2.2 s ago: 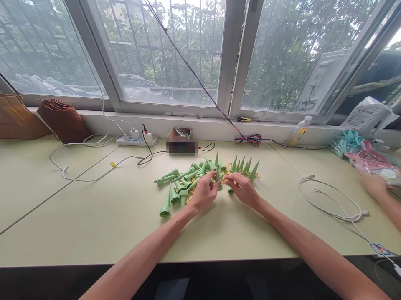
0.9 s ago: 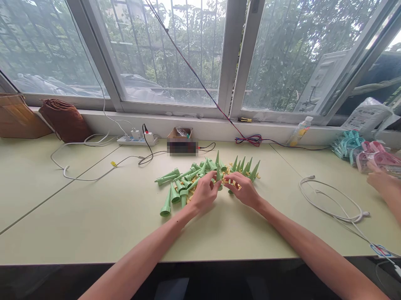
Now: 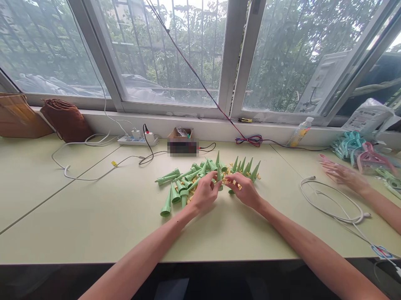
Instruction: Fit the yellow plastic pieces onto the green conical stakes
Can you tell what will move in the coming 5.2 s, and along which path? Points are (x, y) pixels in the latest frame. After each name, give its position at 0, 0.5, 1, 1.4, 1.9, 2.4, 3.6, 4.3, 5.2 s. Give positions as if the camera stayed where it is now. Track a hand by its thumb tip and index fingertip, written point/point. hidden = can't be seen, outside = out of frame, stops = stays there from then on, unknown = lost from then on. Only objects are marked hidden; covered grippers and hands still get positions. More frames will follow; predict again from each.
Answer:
left hand: (221, 182)/(221, 178) (221, 182)/(221, 179) (221, 182)/(221, 179) (221, 182)/(221, 179) (222, 183)/(221, 179) (223, 186)/(224, 186) (225, 183)/(227, 183) (225, 184)/(228, 185) (225, 184)/(226, 187)

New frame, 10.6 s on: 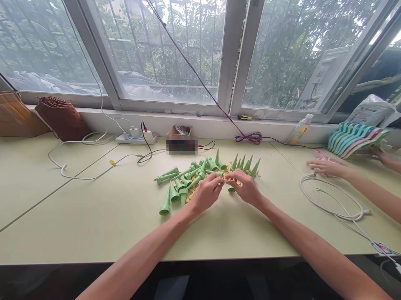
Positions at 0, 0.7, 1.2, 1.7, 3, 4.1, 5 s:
green conical stake: (219, 181) (220, 179) (220, 177) (220, 177) (219, 178) (222, 186) (253, 159)
small yellow plastic piece: (225, 180) (225, 180) (225, 180) (225, 180) hidden hidden (260, 157)
left hand: (223, 183)/(226, 185) (223, 183)/(225, 186) (223, 184)/(225, 187) (223, 184)/(225, 188) (221, 184)/(221, 181) (225, 188)/(227, 189) (213, 182)/(225, 178)
right hand: (228, 180)/(225, 180) (228, 180)/(226, 181) (228, 180)/(226, 181) (228, 180)/(226, 182) (228, 179)/(227, 182) (226, 183)/(226, 183) (262, 161)/(259, 160)

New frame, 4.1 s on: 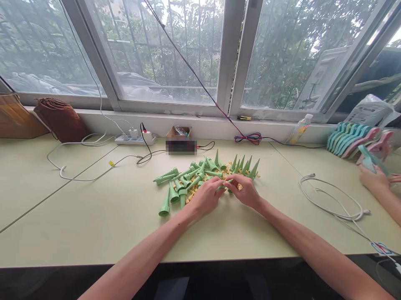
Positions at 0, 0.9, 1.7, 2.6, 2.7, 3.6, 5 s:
green conical stake: (221, 187) (252, 159) (249, 163) (249, 163) (249, 163) (248, 164) (249, 160)
left hand: (225, 188)/(227, 189) (213, 183)/(225, 178) (217, 182)/(226, 180) (221, 182)/(226, 181) stops
right hand: (226, 183)/(226, 183) (262, 161)/(259, 160) (258, 157)/(255, 158) (258, 158)/(254, 158) (257, 157)/(253, 157) (253, 154)/(250, 153) (234, 173)/(232, 174)

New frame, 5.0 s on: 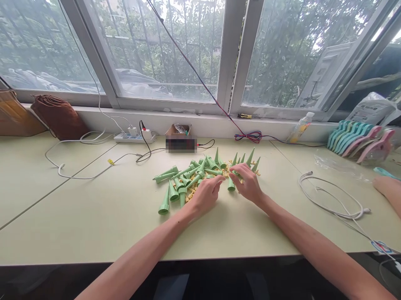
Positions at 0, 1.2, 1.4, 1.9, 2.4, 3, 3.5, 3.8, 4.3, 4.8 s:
green conical stake: (231, 184) (228, 187) (228, 187) (228, 190) (227, 189) (226, 189) (225, 187) (226, 186) (224, 187) (224, 189)
left hand: (220, 183)/(227, 182) (220, 184)/(226, 181) (220, 183)/(226, 181) (221, 183)/(226, 181) (221, 182)/(226, 183) (221, 182)/(226, 178) (228, 190)/(231, 185) (229, 194)/(231, 188) (229, 194)/(229, 191) (229, 195)/(230, 195)
right hand: (234, 171)/(232, 172) (222, 180)/(219, 171) (224, 180)/(223, 172) (224, 182)/(222, 173) (224, 182)/(221, 173) (223, 182)/(220, 171) (234, 172)/(231, 176) (240, 167)/(238, 173) (238, 167)/(248, 180) (231, 173)/(245, 185)

